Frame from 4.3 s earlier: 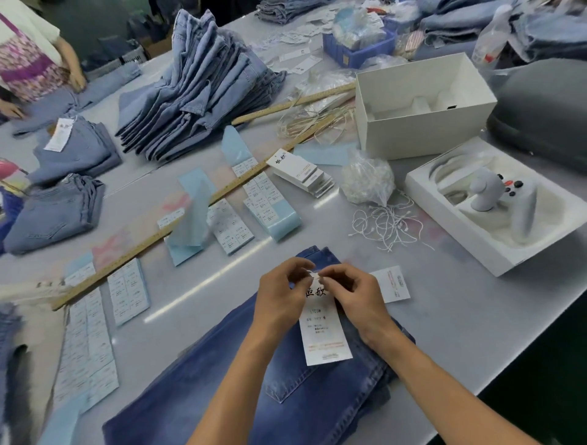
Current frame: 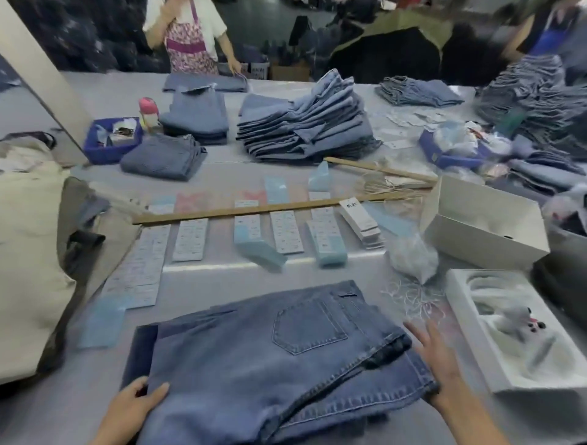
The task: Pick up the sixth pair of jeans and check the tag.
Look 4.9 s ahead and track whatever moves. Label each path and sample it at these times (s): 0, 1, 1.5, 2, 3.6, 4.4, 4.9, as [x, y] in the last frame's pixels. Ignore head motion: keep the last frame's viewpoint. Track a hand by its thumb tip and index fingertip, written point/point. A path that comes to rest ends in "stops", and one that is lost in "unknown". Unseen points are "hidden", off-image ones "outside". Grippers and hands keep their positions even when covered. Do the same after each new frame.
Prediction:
faded blue jeans: [280, 367] [283, 370] [255, 378] [257, 373] [283, 360] [268, 381] [264, 378]
left hand: [172, 385]/[167, 386] [186, 356]/[179, 351] [147, 380]/[128, 394] [228, 359]/[210, 310] [301, 267]/[309, 262] [143, 399]/[120, 405] [273, 319]/[261, 299]
right hand: [418, 325]/[400, 328] [392, 361]/[400, 350] [370, 354]/[378, 345] [334, 367]/[329, 338] [397, 351]/[395, 356] [376, 328]/[380, 325] [362, 296]/[351, 305]

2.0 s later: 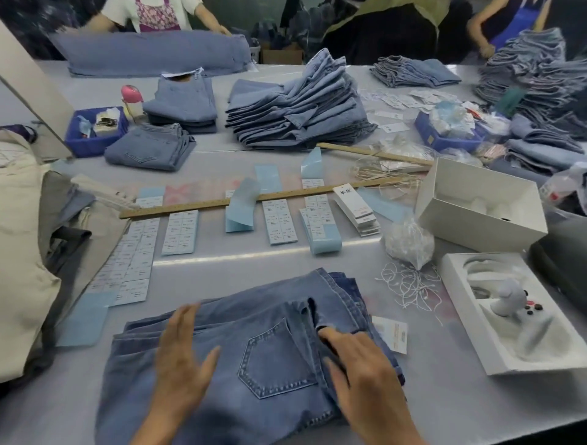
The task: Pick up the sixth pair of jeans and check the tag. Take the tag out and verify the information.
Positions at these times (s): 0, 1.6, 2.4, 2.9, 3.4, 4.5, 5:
faded blue jeans: [248, 367] [274, 352] [261, 373] [255, 372] [224, 365] [36, 430] [95, 415]
left hand: [219, 352]/[198, 304] [290, 257]/[298, 251] [135, 396]/[112, 402] [261, 312]/[250, 292] [54, 308]/[61, 305] outside unknown
right hand: [325, 358]/[320, 330] [391, 339]/[390, 344] [370, 317]/[374, 313] [354, 285]/[343, 295] [333, 280]/[326, 278] [58, 431]/[82, 379] [232, 370]/[247, 344]

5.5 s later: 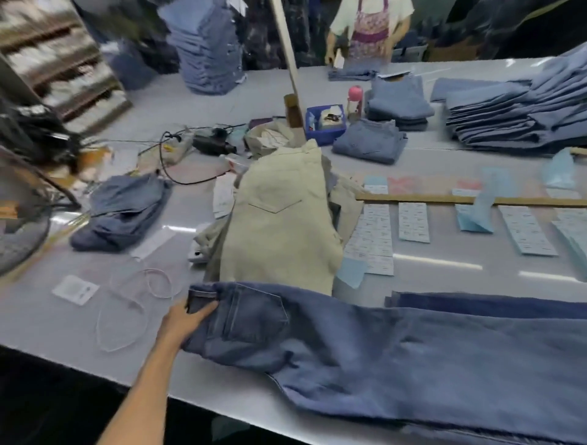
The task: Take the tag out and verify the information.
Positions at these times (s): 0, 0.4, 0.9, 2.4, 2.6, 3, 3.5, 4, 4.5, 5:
faded blue jeans: [385, 358] [373, 357] [515, 356] outside outside outside outside outside outside outside
left hand: [219, 303]/[204, 299] [215, 295]/[209, 265] outside unknown

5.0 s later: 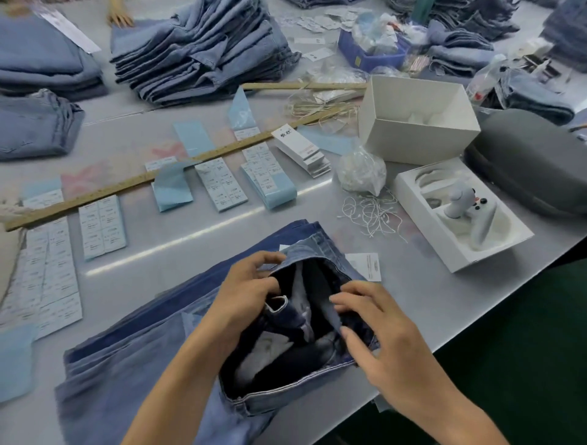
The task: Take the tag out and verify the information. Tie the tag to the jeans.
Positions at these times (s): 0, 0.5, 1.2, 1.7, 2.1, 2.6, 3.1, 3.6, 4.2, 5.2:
faded blue jeans: [229, 372] [231, 368] [224, 374] [235, 375] [245, 352] [234, 368] [229, 370] [248, 349] [256, 343] [215, 302]
left hand: [278, 294]/[292, 267] [292, 265]/[299, 273] [264, 374]/[249, 346] [239, 308]/[234, 290] [233, 396]/[191, 275] [267, 313]/[284, 285] [317, 263]/[318, 236] [317, 287]/[300, 288] [335, 299]/[320, 283] [180, 298]/[191, 297]
right hand: [342, 333]/[328, 299] [326, 298]/[331, 263] [340, 284]/[333, 269] [322, 407]/[316, 368] [337, 382]/[323, 329] [381, 339]/[367, 278] [340, 326]/[328, 322] [364, 278]/[360, 272] [351, 290]/[346, 263] [298, 222]/[304, 218]

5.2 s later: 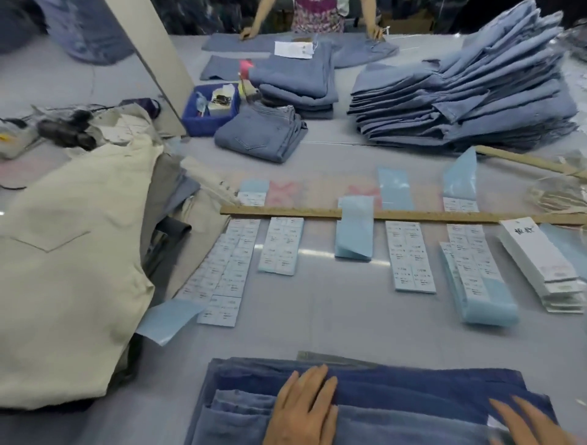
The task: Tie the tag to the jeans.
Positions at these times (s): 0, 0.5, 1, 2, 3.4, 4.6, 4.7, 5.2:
blue sticker backing strip: [355, 228] [355, 228] [355, 228] [355, 227] [355, 267] [358, 277] stops
left hand: [333, 397]/[336, 389] [267, 275]/[266, 262] [265, 276]/[264, 265] [353, 232]/[347, 207] [321, 262]/[340, 265] [348, 264]/[347, 253] stops
right hand: [544, 410]/[547, 397] [289, 267]/[286, 257] [285, 270]/[289, 269] [409, 226]/[404, 196] [364, 282]/[354, 278] [359, 254]/[355, 248] [355, 256]/[355, 249] [351, 262]/[355, 249]

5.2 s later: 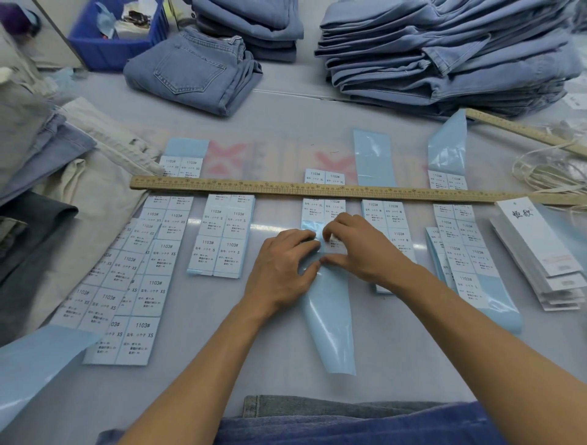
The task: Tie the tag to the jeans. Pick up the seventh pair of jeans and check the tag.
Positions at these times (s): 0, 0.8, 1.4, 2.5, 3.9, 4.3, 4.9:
blue sticker backing strip: [327, 278] [328, 277] [328, 278] [357, 248] stops
small white size sticker: [336, 241] [335, 240] [334, 238] outside outside outside outside
white hang tag: [537, 236] [537, 236] [537, 236] [537, 236] [542, 234] outside outside
left hand: [317, 261]/[314, 246] [314, 265]/[314, 246] [314, 264]/[313, 249] outside [578, 257]/[557, 261] outside outside
right hand: [320, 256]/[325, 238] [332, 242]/[331, 243] [332, 245]/[331, 244] outside outside outside outside

